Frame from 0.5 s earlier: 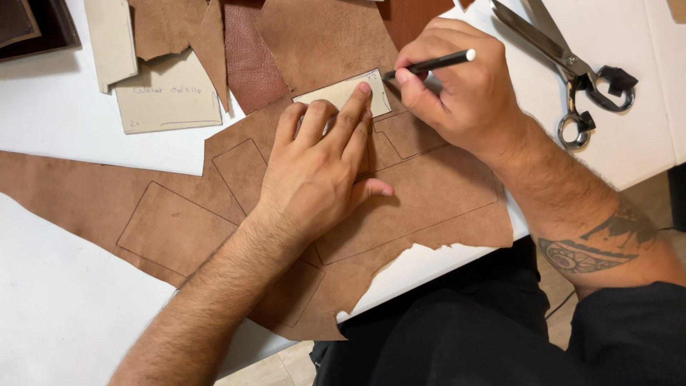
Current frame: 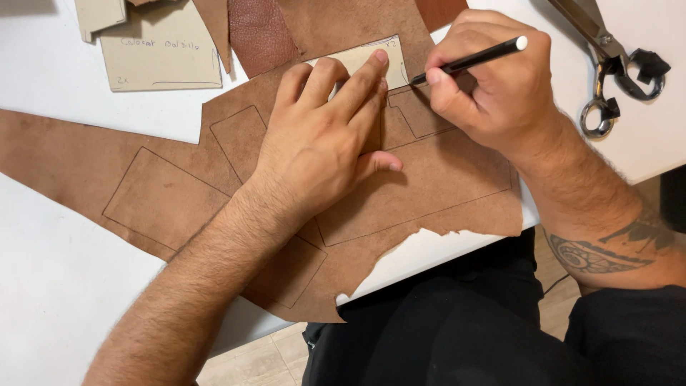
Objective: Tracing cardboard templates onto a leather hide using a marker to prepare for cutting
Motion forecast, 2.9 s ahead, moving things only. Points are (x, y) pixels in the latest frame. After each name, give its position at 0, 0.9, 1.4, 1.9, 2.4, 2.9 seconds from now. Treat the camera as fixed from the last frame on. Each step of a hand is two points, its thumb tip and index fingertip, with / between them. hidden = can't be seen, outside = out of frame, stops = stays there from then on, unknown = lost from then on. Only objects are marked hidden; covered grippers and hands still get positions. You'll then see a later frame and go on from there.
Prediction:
black marker with white end: (468, 61) (471, 59) (434, 88) (390, 117) (380, 125) (470, 86)
left hand: (413, 173)/(378, 83) (369, 117)/(377, 78) (336, 97)/(365, 50) (335, 94)/(359, 58) (335, 101)/(356, 63) (307, 101)/(359, 60)
right hand: (431, 61)/(433, 72) (431, 61)/(432, 73) (390, 89)/(393, 92) (354, 121)/(351, 111) (349, 128)/(342, 116) (415, 88)/(410, 80)

